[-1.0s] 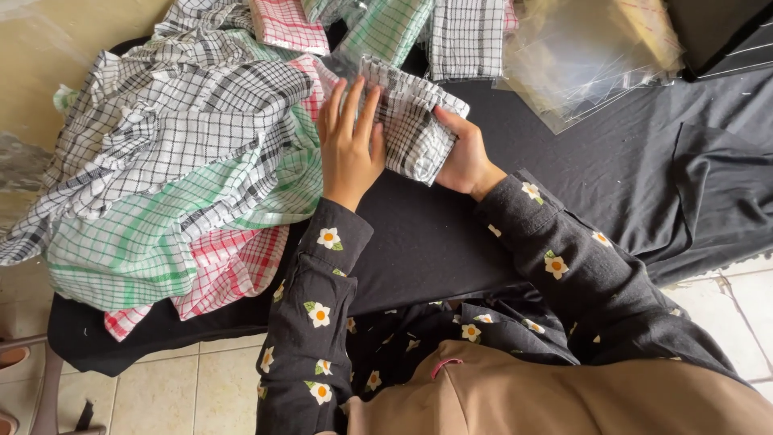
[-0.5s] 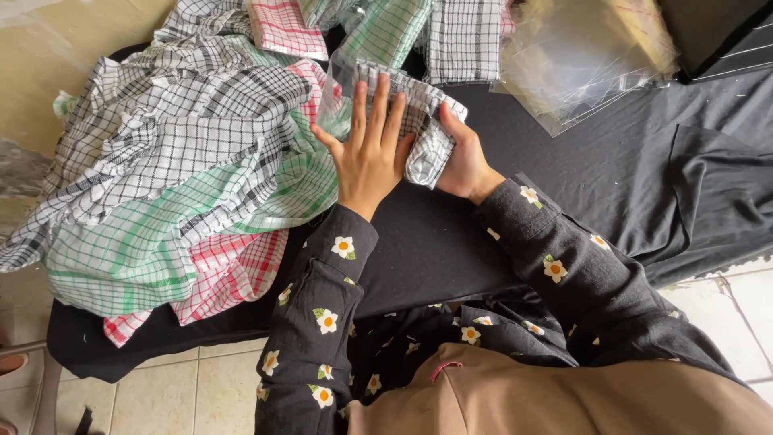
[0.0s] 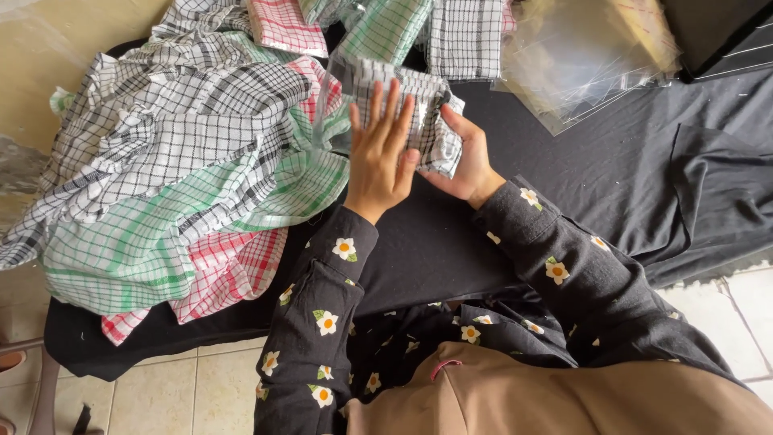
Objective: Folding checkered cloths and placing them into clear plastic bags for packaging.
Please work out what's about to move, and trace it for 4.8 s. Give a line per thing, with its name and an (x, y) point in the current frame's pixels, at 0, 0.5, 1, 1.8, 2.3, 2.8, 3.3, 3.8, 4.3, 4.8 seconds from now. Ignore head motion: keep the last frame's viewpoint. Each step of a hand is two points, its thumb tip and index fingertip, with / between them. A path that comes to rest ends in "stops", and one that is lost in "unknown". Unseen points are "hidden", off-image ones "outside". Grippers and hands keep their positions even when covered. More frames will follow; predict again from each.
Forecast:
folded black-and-white checkered cloth: (403, 117) (396, 130) (386, 124) (401, 122) (401, 118) (413, 127) (414, 139) (409, 160) (407, 167) (416, 159)
clear plastic bag: (380, 112) (396, 129) (395, 126) (420, 130) (422, 130) (428, 137) (428, 145) (425, 159) (429, 167) (431, 158)
left hand: (416, 148)/(413, 93) (441, 163)/(428, 101) (443, 160)/(437, 102) (456, 179)/(460, 122) (469, 183)/(474, 124) (359, 111)/(336, 83) (384, 126)/(375, 110) (375, 123)/(376, 114) (383, 130)/(369, 102) (417, 150)/(403, 125)
right hand: (443, 103)/(410, 115) (419, 147)/(409, 143) (434, 116)/(398, 122) (458, 97)/(414, 107) (447, 99)/(412, 109) (417, 176)/(387, 147) (395, 177)/(391, 146) (417, 165)/(398, 173) (438, 192)/(401, 178) (433, 175)/(424, 158)

